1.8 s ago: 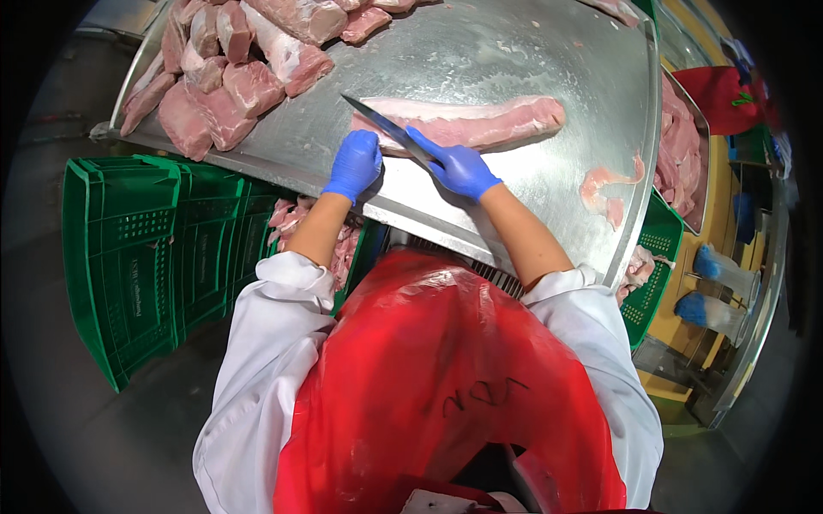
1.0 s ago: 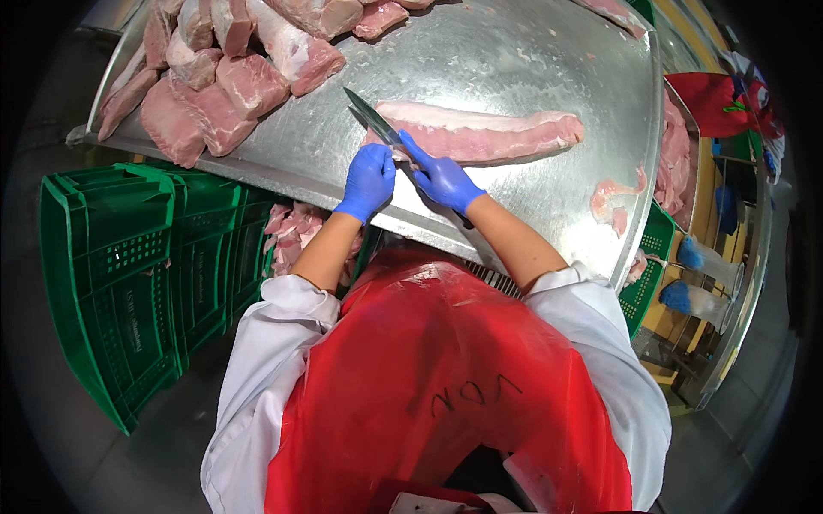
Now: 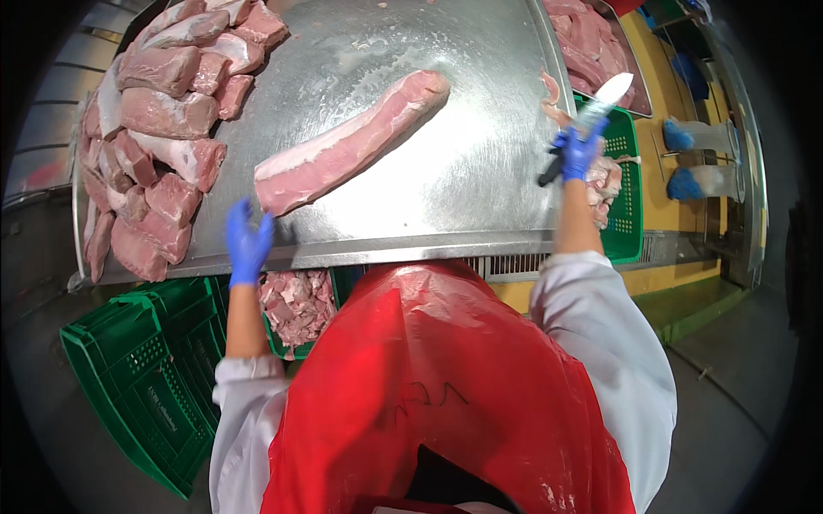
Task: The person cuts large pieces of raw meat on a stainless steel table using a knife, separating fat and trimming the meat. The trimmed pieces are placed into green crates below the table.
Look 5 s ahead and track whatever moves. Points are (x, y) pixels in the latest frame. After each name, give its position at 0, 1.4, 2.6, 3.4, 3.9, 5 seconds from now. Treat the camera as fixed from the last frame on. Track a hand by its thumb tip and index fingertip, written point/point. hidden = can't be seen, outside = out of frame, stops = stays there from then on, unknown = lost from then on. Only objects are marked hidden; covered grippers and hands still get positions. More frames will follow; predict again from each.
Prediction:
large black-handled knife: (585, 126) (453, 138) (486, 133) (417, 161) (388, 179) (330, 206)
long pork loin: (354, 145) (360, 149) (356, 147) (376, 140) (364, 151) (332, 156)
long strip of fat: hidden hidden hidden (401, 88) (374, 99) (257, 128)
left hand: (270, 217)/(249, 203) (328, 133)/(322, 136) (401, 119)/(391, 116) (401, 85)/(397, 89) (384, 64)/(383, 67) (209, 32)/(205, 34)
right hand: (575, 125)/(599, 118) (451, 154)/(469, 122) (478, 150)/(500, 114) (414, 157)/(413, 117) (388, 180)/(389, 135) (333, 203)/(316, 166)

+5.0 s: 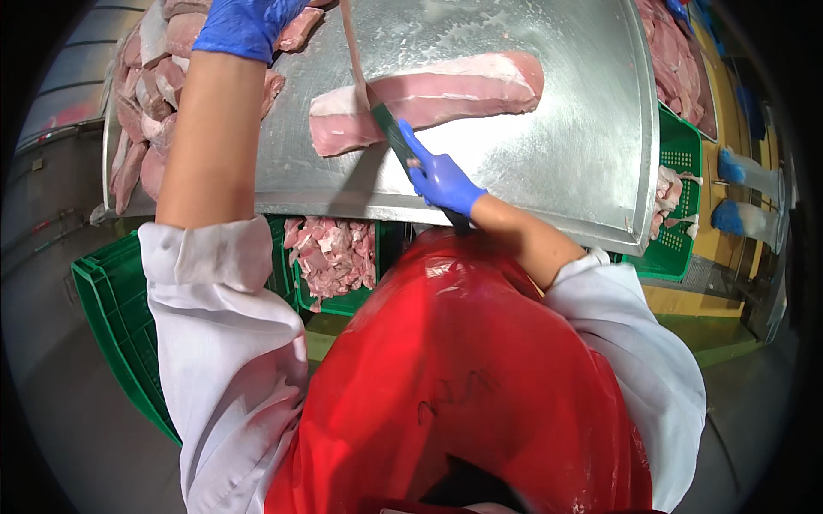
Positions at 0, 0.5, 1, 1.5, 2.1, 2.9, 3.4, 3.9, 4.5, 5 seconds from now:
large black-handled knife: (405, 152) (355, 109) (311, 208) (539, 73) (485, 56) (530, 134) (478, 91) (460, 136) (492, 144) (539, 111)
long strip of fat: (351, 45) (302, 56) outside hidden hidden hidden hidden hidden hidden hidden
thin strip of meat trimming: hidden hidden hidden hidden hidden hidden hidden (416, 79) (293, 186) hidden
right hand: (409, 149)/(398, 106) (350, 126)/(341, 91) (294, 180)/(270, 146) (539, 78)/(539, 44) (503, 78)/(488, 43) (530, 153)/(539, 113) (479, 108)/(479, 66) (459, 143)/(448, 101) (501, 145)/(485, 115) (543, 114)/(544, 75)

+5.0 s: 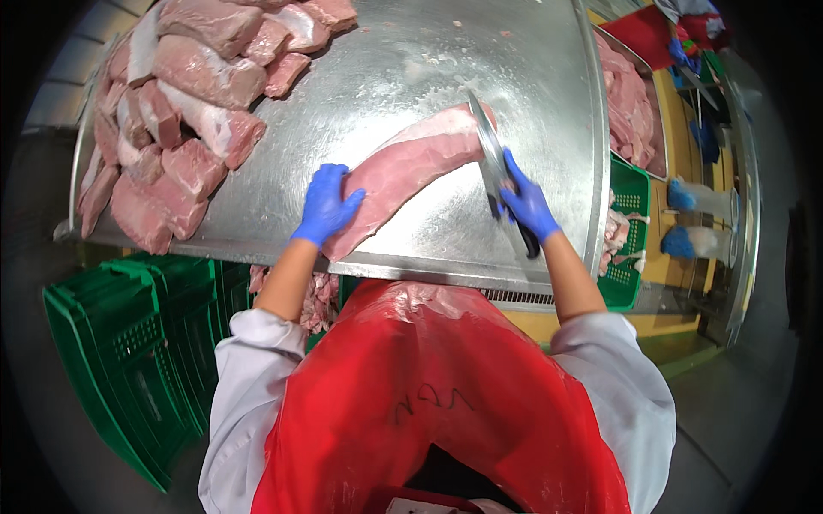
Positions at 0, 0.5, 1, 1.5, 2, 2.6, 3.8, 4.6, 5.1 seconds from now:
large black-handled knife: (498, 173) (472, 145) (534, 163) (456, 189) (435, 155) (433, 199) (390, 248) (413, 116) (447, 250)
long pork loin: (401, 167) (404, 169) (431, 162) (405, 164) (399, 169) (391, 171) (381, 184) (377, 191) (427, 146)
wide strip of fat: hidden hidden hidden (421, 112) (417, 112) (390, 110) (217, 201) hidden hidden
left hand: (357, 193)/(343, 172) (378, 184)/(372, 169) (455, 127)/(441, 115) (419, 116)/(411, 120) (420, 100)/(420, 105) (387, 94)/(393, 98) (152, 244)/(153, 214) (336, 239)/(313, 205) (335, 181)/(327, 153)
right hand: (501, 176)/(505, 140) (462, 158)/(477, 129) (523, 172)/(549, 142) (456, 185)/(460, 147) (435, 158)/(441, 122) (432, 194)/(431, 156) (385, 249)/(363, 214) (414, 127)/(400, 90) (466, 277)/(462, 235)

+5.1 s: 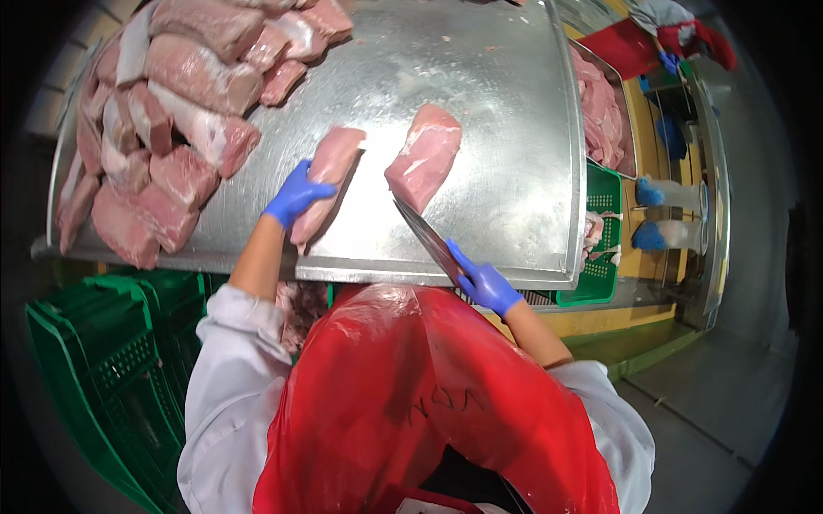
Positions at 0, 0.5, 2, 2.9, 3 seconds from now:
large black-handled knife: (444, 254) (539, 258) (500, 262) (511, 208) (516, 209)
cut half of pork loin: (327, 180) (611, 82) hidden hidden hidden
pork loin with white membrane: hidden hidden (212, 20) (414, 191) (425, 190)
left hand: (338, 189)/(325, 162) (470, 158)/(452, 103) (243, 13)/(240, 25) (438, 178)/(415, 132) (448, 176)/(428, 131)
right hand: (462, 279)/(457, 239) (534, 278)/(552, 248) (500, 293)/(516, 260) (506, 228)/(514, 209) (510, 223)/(519, 204)

